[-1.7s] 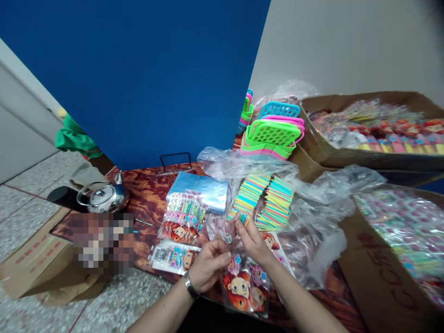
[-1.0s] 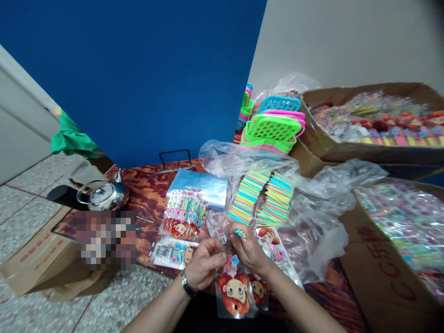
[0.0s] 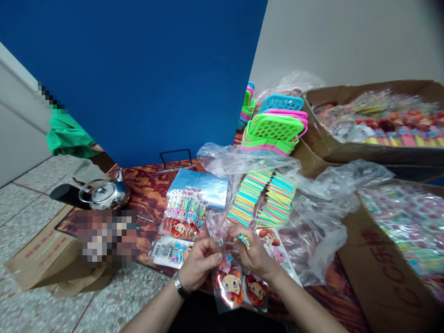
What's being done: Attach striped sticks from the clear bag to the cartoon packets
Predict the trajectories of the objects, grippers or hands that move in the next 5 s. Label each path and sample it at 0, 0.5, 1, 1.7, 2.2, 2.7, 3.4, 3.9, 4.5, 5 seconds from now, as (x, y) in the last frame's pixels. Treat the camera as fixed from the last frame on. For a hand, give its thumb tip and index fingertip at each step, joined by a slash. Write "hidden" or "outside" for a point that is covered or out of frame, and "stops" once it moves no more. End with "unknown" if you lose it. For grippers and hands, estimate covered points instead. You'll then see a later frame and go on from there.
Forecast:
clear cartoon girl packet: (228, 277) (228, 273) (226, 264) (226, 249) (228, 249) (222, 242) (198, 246) (191, 219) (187, 217) (187, 217)
clear cartoon girl packet: (257, 284) (257, 284) (257, 284) (257, 284) (257, 284) (257, 284) (257, 284) (257, 284) (256, 271) (253, 270)
small bunch of striped sticks: (243, 240) (244, 241) (242, 209) (254, 210) (248, 214) (238, 215) (204, 226) (194, 210) (191, 209) (191, 209)
left hand: (222, 257)/(216, 256) (221, 254)/(214, 256) (223, 247)/(215, 252) (230, 240)/(225, 242) (229, 239)/(225, 242) (226, 238)/(224, 240) (201, 229)/(205, 227) (185, 206)/(183, 201) (242, 252)/(244, 238) (247, 251)/(247, 239)
right hand: (236, 239)/(231, 236) (236, 240)/(231, 237) (241, 210)/(242, 215) (256, 202)/(248, 205) (246, 210)/(234, 215) (240, 211)/(227, 211) (246, 224)/(240, 215) (259, 247)/(257, 239) (261, 235)/(255, 229) (262, 237)/(253, 231)

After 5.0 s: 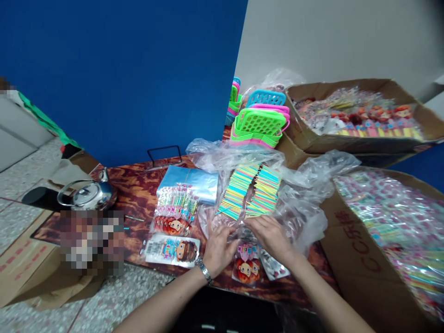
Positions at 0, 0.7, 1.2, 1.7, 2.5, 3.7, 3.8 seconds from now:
clear cartoon girl packet: (243, 257) (230, 248) (226, 252) (226, 255) (223, 244) (181, 217) (182, 216)
small bunch of striped sticks: hidden hidden hidden hidden (247, 197) (184, 206) (186, 205)
left hand: (237, 241)/(238, 229) (235, 236)/(236, 239) (232, 239)/(227, 243) (233, 240)/(226, 245) (226, 232)/(220, 236) (179, 214)/(176, 214) (176, 211)/(172, 209)
right hand: (251, 226)/(243, 222) (241, 223)/(241, 226) (237, 196)/(238, 194) (237, 192)/(235, 193) (248, 193)/(243, 194) (245, 228)/(245, 220) (246, 229)/(246, 223)

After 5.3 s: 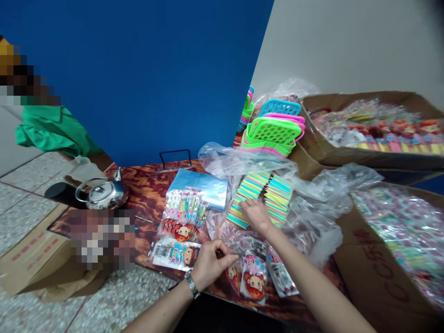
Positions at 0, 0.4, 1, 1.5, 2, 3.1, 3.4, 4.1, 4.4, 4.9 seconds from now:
clear cartoon girl packet: (233, 266) (233, 266) (232, 263) (233, 262) (232, 260) (227, 247) (226, 244) (191, 223) stops
small bunch of striped sticks: hidden hidden hidden (243, 203) (246, 206) (256, 211) (242, 215) (194, 209) stops
left hand: (237, 255)/(229, 259) (236, 254)/(229, 258) (235, 252)/(227, 256) (235, 251)/(228, 255) (232, 248)/(226, 254) (230, 238)/(225, 242) (228, 235)/(225, 239) (186, 216)/(188, 215) (185, 211)/(179, 198) (203, 225)/(200, 208)
right hand: (241, 211)/(240, 208) (242, 207)/(242, 206) (243, 204)/(242, 206) (242, 206)/(241, 208) (243, 209)/(242, 213) (255, 209)/(246, 209) (240, 217)/(231, 210) (250, 236)/(246, 228) (256, 247)/(254, 240) (252, 234)/(251, 234)

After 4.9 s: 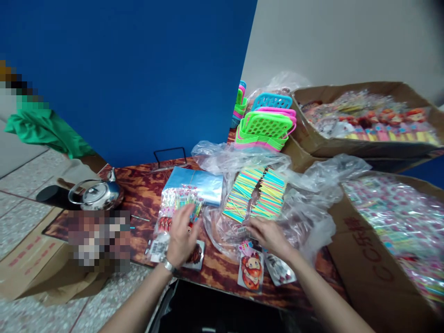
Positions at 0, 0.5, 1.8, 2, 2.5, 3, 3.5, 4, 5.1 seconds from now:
clear cartoon girl packet: (250, 261) (235, 258) (231, 256) (232, 257) (231, 256) (227, 246) (227, 239) (220, 233) (185, 220)
small bunch of striped sticks: hidden hidden hidden hidden (242, 196) (253, 199) (242, 207) (227, 222) (189, 210)
left hand: (199, 220)/(195, 204) (234, 243)/(233, 250) (230, 244)/(223, 247) (231, 244)/(223, 247) (229, 243)/(223, 247) (227, 235)/(219, 240) (227, 231)/(221, 236) (221, 231)/(221, 229) (179, 209)/(174, 201)
right hand: (248, 227)/(247, 228) (241, 229)/(247, 237) (237, 200)/(238, 202) (238, 200)/(239, 203) (239, 199)/(239, 203) (251, 194)/(245, 196) (239, 205)/(229, 206) (237, 221)/(231, 210) (256, 235)/(255, 225)

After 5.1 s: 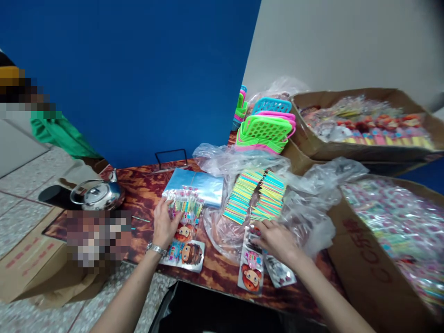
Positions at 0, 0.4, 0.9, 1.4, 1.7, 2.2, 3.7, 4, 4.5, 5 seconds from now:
clear cartoon girl packet: (251, 265) (251, 265) (239, 252) (230, 260) (227, 261) (228, 259) (228, 243) (223, 237) (198, 240) (188, 223)
small bunch of striped sticks: hidden hidden hidden hidden hidden hidden (231, 219) (226, 228) (201, 219) (191, 210)
left hand: (180, 210)/(176, 202) (180, 208)/(174, 197) (240, 245)/(242, 250) (233, 249)/(228, 253) (232, 250)/(226, 254) (231, 248)/(226, 252) (228, 234)/(225, 237) (224, 234)/(225, 233) (199, 225)/(202, 225) (181, 212)/(178, 200)
right hand: (257, 237)/(256, 227) (257, 230)/(256, 229) (250, 232)/(248, 233) (241, 207)/(239, 201) (238, 205)/(238, 205) (242, 203)/(239, 204) (237, 217)/(229, 207) (246, 221)/(239, 210) (250, 221)/(244, 210) (253, 235)/(254, 230)

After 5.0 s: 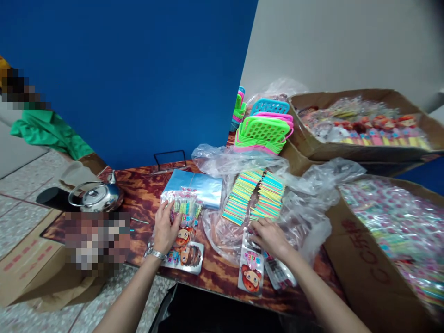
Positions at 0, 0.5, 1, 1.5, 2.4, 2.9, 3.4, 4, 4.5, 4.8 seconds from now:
clear cartoon girl packet: (251, 266) (258, 265) (245, 259) (230, 256) (229, 256) (228, 252) (227, 258) stops
left hand: (179, 213)/(176, 201) (180, 214)/(178, 202) (233, 240)/(233, 228) (236, 245)/(230, 249) (233, 247)/(222, 247) (230, 244)/(219, 246) (229, 249)/(217, 251) (229, 250)/(218, 251) (230, 250)/(218, 251) (229, 246)/(219, 247)
right hand: (252, 235)/(253, 230) (250, 229)/(249, 227) (252, 225)/(246, 226) (244, 230)/(246, 233) (242, 196)/(239, 198) (241, 199)/(239, 205) (243, 207)/(237, 207) (234, 207)/(234, 206) (235, 206)/(234, 204) (236, 202)/(233, 205)

